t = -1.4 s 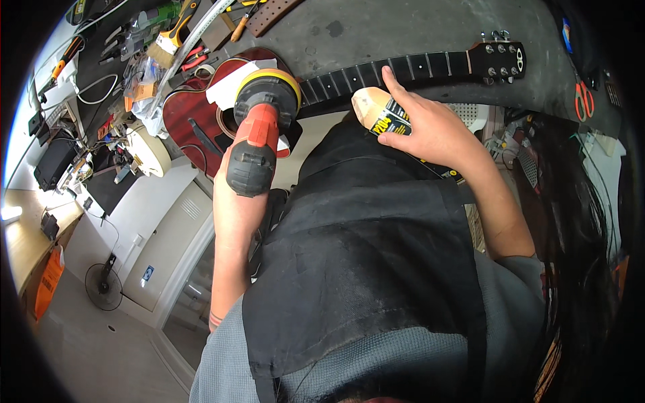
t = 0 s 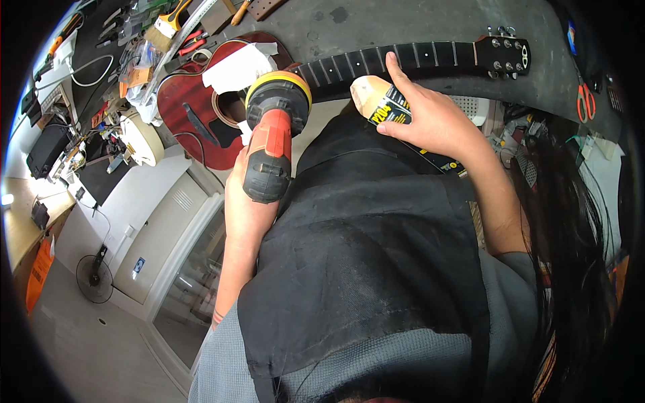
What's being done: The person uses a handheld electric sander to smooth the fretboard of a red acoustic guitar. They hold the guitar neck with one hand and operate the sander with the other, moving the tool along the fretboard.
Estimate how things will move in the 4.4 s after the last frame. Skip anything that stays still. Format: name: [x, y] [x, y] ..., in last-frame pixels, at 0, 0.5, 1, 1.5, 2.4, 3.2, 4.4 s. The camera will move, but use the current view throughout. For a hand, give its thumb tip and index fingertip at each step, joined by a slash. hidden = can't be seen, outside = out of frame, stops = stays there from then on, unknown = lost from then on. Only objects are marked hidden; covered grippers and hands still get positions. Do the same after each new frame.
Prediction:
orange electric polisher with foam pad: [272, 134] [272, 138] [258, 118] [175, 163] [157, 192] [158, 197] [217, 168]
polishing compound bar in black and yellow box: [395, 117] [395, 117] [396, 117] [394, 2] [348, 39] [348, 39] [362, 48]
left hand: [276, 173]/[259, 142] [276, 174]/[260, 146] [262, 156]/[249, 128] [199, 191]/[196, 161] [181, 218]/[170, 171] [182, 224]/[171, 178] [236, 203]/[240, 181]
right hand: [384, 127]/[390, 52] [385, 127]/[392, 52] [385, 127]/[392, 53] [395, 18]/outside [194, 203]/[191, 182] [192, 210]/[205, 198] [368, 65]/[366, 17]

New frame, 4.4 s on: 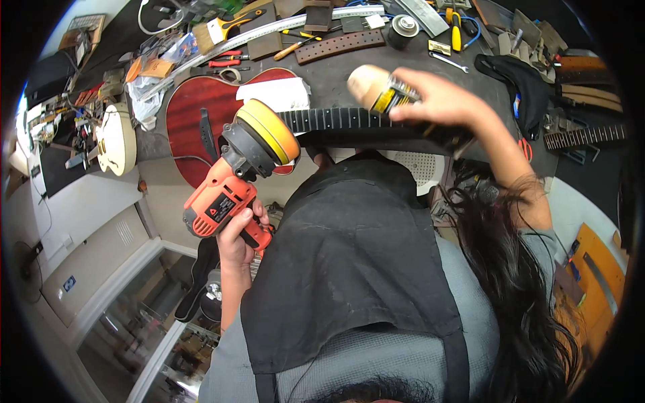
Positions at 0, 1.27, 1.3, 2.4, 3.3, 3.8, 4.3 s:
orange electric polisher with foam pad: [236, 171] [270, 144] [273, 144] [293, 127] [293, 138] [291, 131] [299, 159]
polishing compound bar in black and yellow box: [398, 103] [389, 165] [390, 164] [396, 161] stops
left hand: [248, 211]/[252, 193] [274, 179]/[268, 167] [277, 176]/[270, 162] [288, 161]/[284, 123] [290, 167]/[276, 130] [288, 162]/[275, 124] [295, 196]/[279, 151]
right hand: [393, 116]/[393, 86] [374, 177]/[372, 142] [377, 175]/[376, 135] [384, 175]/[388, 118] stops

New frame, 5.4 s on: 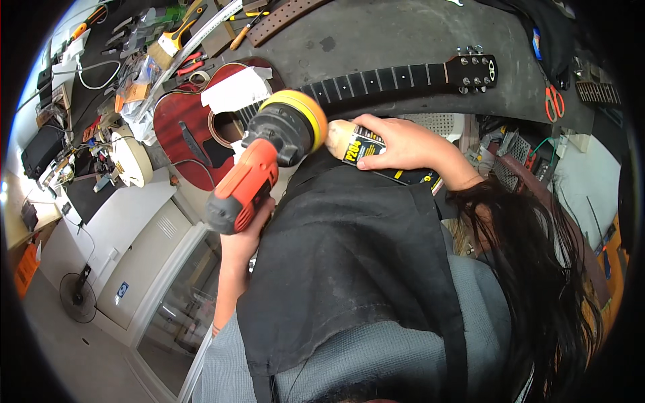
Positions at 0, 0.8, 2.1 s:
orange electric polisher with foam pad: [262, 158] [268, 117] [287, 144]
polishing compound bar in black and yellow box: [373, 152] [387, 134] [387, 133]
left hand: [269, 202]/[259, 182] [272, 153]/[247, 113] [289, 179]/[263, 139]
right hand: [362, 166]/[353, 120] [385, 149]/[375, 82] [385, 149]/[375, 82]

